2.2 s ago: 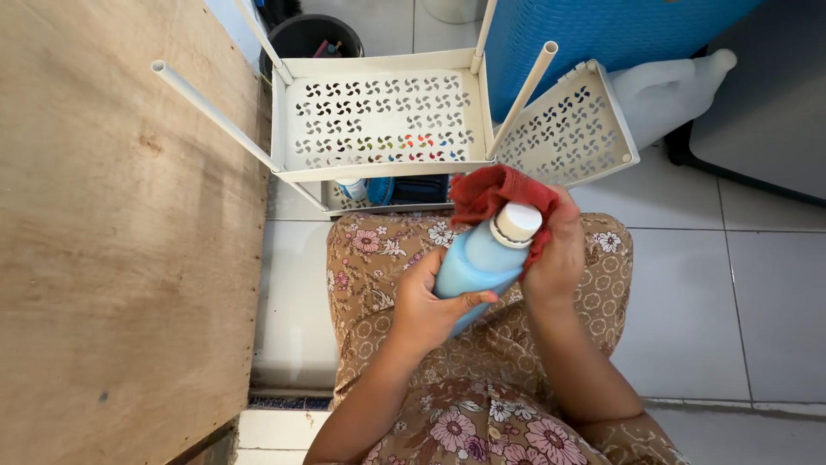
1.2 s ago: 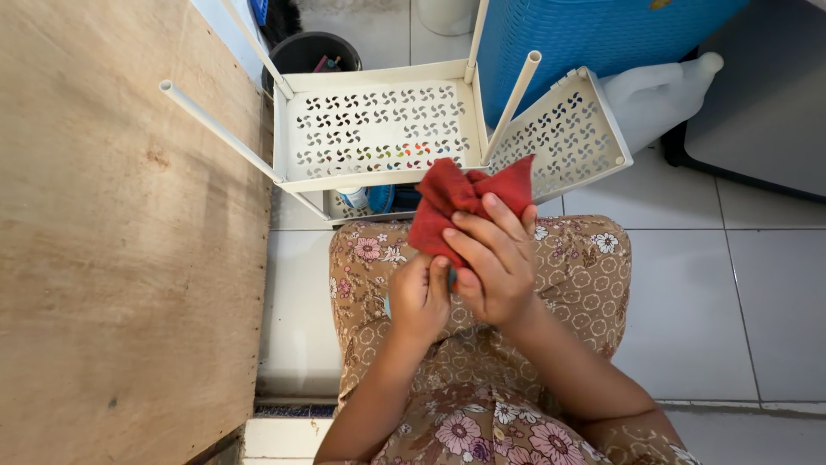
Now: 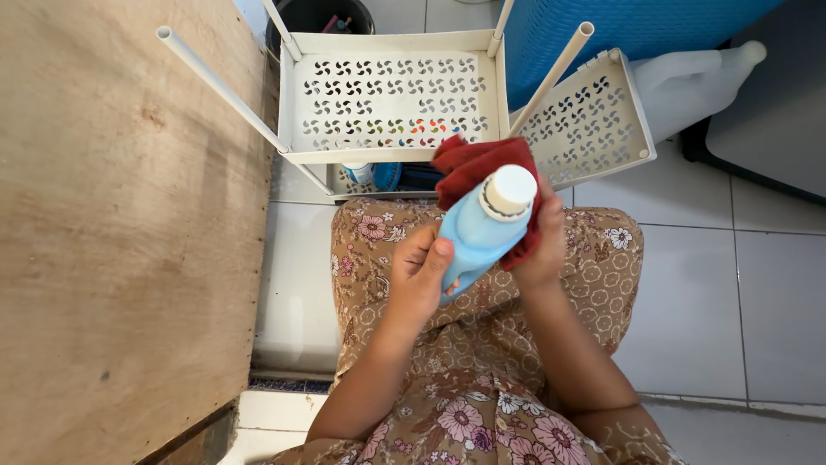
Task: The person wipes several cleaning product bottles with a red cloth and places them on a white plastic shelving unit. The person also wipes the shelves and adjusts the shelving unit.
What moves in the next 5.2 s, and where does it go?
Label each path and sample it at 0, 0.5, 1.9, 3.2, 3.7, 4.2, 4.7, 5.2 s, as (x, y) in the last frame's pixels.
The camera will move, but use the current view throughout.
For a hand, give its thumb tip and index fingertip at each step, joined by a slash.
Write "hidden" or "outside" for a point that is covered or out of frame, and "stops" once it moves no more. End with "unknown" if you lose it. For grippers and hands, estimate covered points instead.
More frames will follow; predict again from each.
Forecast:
red cloth: (475, 168) (480, 209) (518, 194) (515, 194) (476, 196) (447, 202) (385, 199) (409, 204)
light blue detergent bottle: (483, 232) (415, 193) (436, 47) (450, 51) (378, 55) (383, 65) stops
left hand: (440, 246)/(462, 258) (342, 208)/(386, 216) (437, 81)/(440, 59) (458, 94)/(456, 69) (384, 97)/(386, 74) (355, 170)/(342, 161) (356, 181)/(332, 165) (357, 168)/(335, 157)
right hand: (558, 208)/(489, 158) (483, 221)/(470, 191) (541, 193)/(535, 191) (538, 191)/(533, 188) (497, 192)/(492, 188) (465, 191)/(461, 191) (389, 174)/(388, 176) (418, 184)/(416, 183)

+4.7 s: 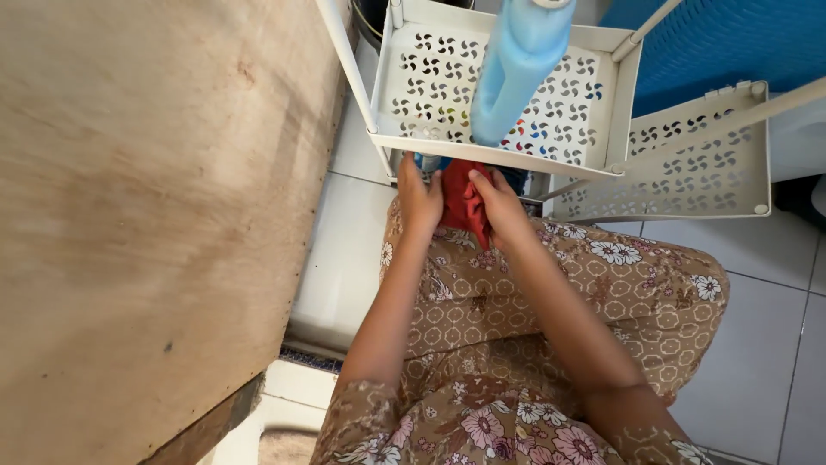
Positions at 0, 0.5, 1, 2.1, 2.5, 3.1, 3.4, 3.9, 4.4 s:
red cloth: (465, 198) (488, 209) (502, 210) (739, 301) (647, 271) (738, 275) (679, 250) (735, 222) (661, 249)
small white bleach bottle with blue cap: (427, 161) (423, 166) (450, 195) (599, 302) (591, 363) (643, 346) (627, 335) (610, 295) (603, 289)
left hand: (436, 171)/(415, 150) (439, 158)/(419, 142) (453, 204)/(442, 180) (598, 322)/(593, 254) (621, 349)/(608, 266) (605, 382)/(617, 299) (605, 362)/(602, 285) (608, 315)/(575, 250) (578, 318)/(565, 249)
right hand: (477, 173)/(472, 174) (505, 191)/(500, 188) (504, 226)/(514, 201) (599, 234)/(634, 246) (639, 336)/(602, 303) (806, 332)/(752, 241) (703, 251)/(702, 231) (673, 284)/(714, 229) (639, 269)/(652, 263)

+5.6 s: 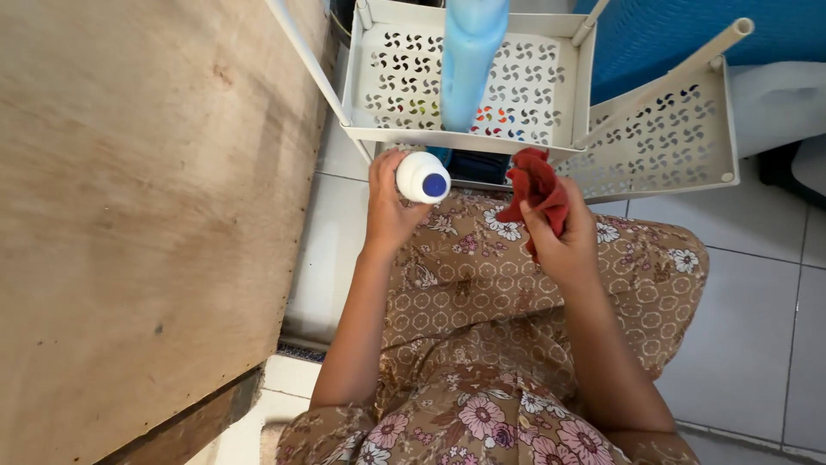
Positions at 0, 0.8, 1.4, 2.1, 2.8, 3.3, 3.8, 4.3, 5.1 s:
red cloth: (534, 191) (512, 204) (513, 204) (742, 150) outside outside outside (734, 293) (609, 250)
small white bleach bottle with blue cap: (422, 178) (410, 155) stops
translucent white bottle with blue liquid: hidden hidden hidden hidden outside outside outside (689, 230) (635, 212)
left hand: (437, 198)/(406, 150) (425, 163)/(397, 133) (428, 163)/(388, 139) (615, 218)/(635, 193) (612, 187)/(630, 170) (572, 170)/(587, 154) (599, 166)/(616, 142) (705, 240)/(683, 197) (577, 270)/(583, 234)
right hand: (526, 205)/(533, 180) (506, 217)/(509, 199) (508, 217)/(510, 197) (771, 139)/(777, 133) outside outside outside (686, 286)/(716, 218) (609, 262)/(622, 227)

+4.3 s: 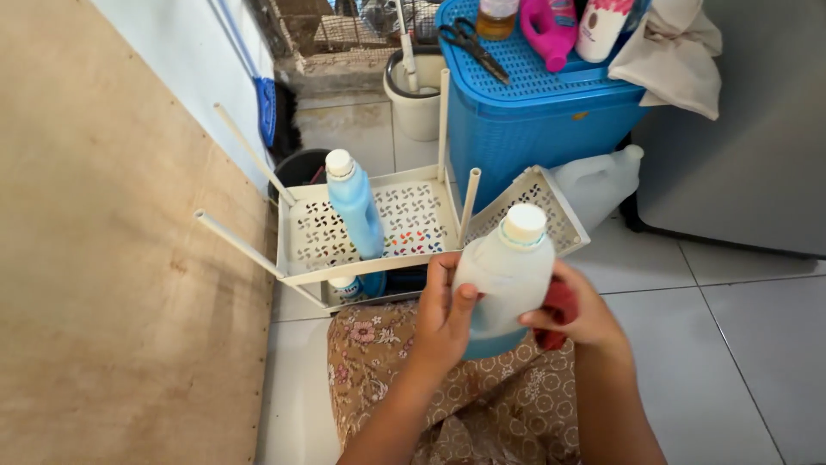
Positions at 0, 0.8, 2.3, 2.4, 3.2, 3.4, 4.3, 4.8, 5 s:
red cloth: (556, 314) (434, 312) (552, 306) (526, 335) (514, 316) (523, 314) (502, 300) (458, 337) (466, 330)
translucent white bottle with blue liquid: (502, 282) (472, 281) (471, 321) (473, 320) (473, 314) (474, 322) (454, 343) (453, 362) (454, 360)
left hand: (472, 288)/(473, 265) (445, 333)/(443, 306) (414, 338)/(437, 341) (428, 330)/(447, 335) (443, 330)/(454, 338) (444, 335)/(454, 347) (464, 349)/(439, 352) (431, 323)/(446, 331) (430, 323)/(440, 340)
right hand: (526, 320)/(526, 268) (437, 320)/(436, 295) (570, 314)/(560, 298) (524, 344)/(522, 321) (516, 303)/(516, 291) (512, 308)/(524, 271) (486, 276)/(483, 286) (474, 349)/(463, 339) (473, 337)/(469, 328)

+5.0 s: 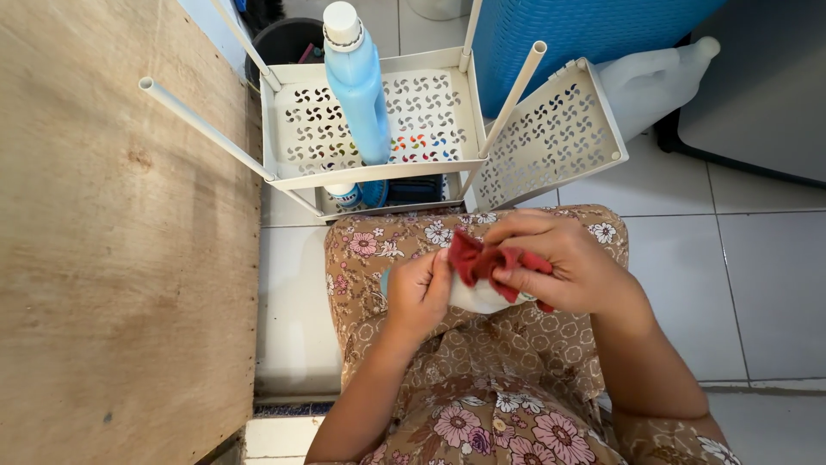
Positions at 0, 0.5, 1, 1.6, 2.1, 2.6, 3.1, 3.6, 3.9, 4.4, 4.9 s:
red cloth: (496, 266) (530, 253) (514, 234) (500, 245) (546, 230) (539, 225) (527, 232) (454, 265) (483, 259) (499, 255) (531, 217)
translucent white bottle with blue liquid: (470, 293) (463, 272) (454, 277) (467, 273) (483, 267) (489, 276) (482, 274) (477, 223) (462, 235) (469, 239) (471, 252)
left hand: (448, 252)/(456, 271) (445, 247)/(450, 272) (442, 241)/(455, 267) (445, 249)/(460, 274) (444, 250)/(460, 278) (446, 252)/(458, 279) (427, 238)/(450, 266) (410, 230)/(443, 229) (413, 225)/(445, 238) (417, 227)/(451, 242) (412, 230)/(444, 255)
right hand: (504, 276)/(499, 264) (515, 291)/(523, 241) (465, 277)/(473, 254) (485, 269)/(500, 248) (560, 214)/(537, 216) (525, 218)/(521, 213) (528, 224)/(510, 218) (446, 273)/(446, 251) (459, 264)/(482, 243) (478, 247)/(501, 238) (527, 211)/(501, 199)

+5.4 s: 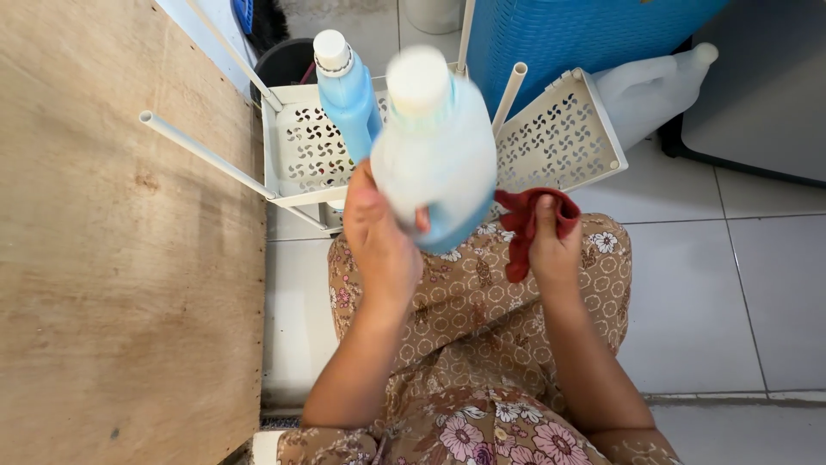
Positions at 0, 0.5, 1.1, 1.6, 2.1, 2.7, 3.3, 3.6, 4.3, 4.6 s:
red cloth: (529, 222) (535, 223) (533, 221) (516, 221) (494, 222) (508, 213) (509, 218) (526, 216) outside outside
light blue detergent bottle: (347, 99) (347, 99) (347, 99) (347, 99) (351, 99) (420, 93) (413, 98) stops
translucent white bottle with blue liquid: (432, 155) (429, 63) (470, 81) (461, 91) stops
left hand: (362, 190)/(397, 161) (426, 94)/(435, 91) (467, 113)/(470, 109) (431, 154)/(397, 138) (382, 135)/(314, 99) (448, 130)/(375, 96) (442, 143)/(374, 104) (441, 160)/(392, 129) (564, 191)/(565, 167) (564, 198)/(560, 167)
right hand: (546, 196)/(524, 201) (550, 201)/(532, 202) (546, 201)/(531, 201) (527, 200)/(514, 200) (502, 201)/(487, 206) (517, 189)/(502, 189) (516, 195)/(500, 196) (536, 189)/(521, 191) outside outside

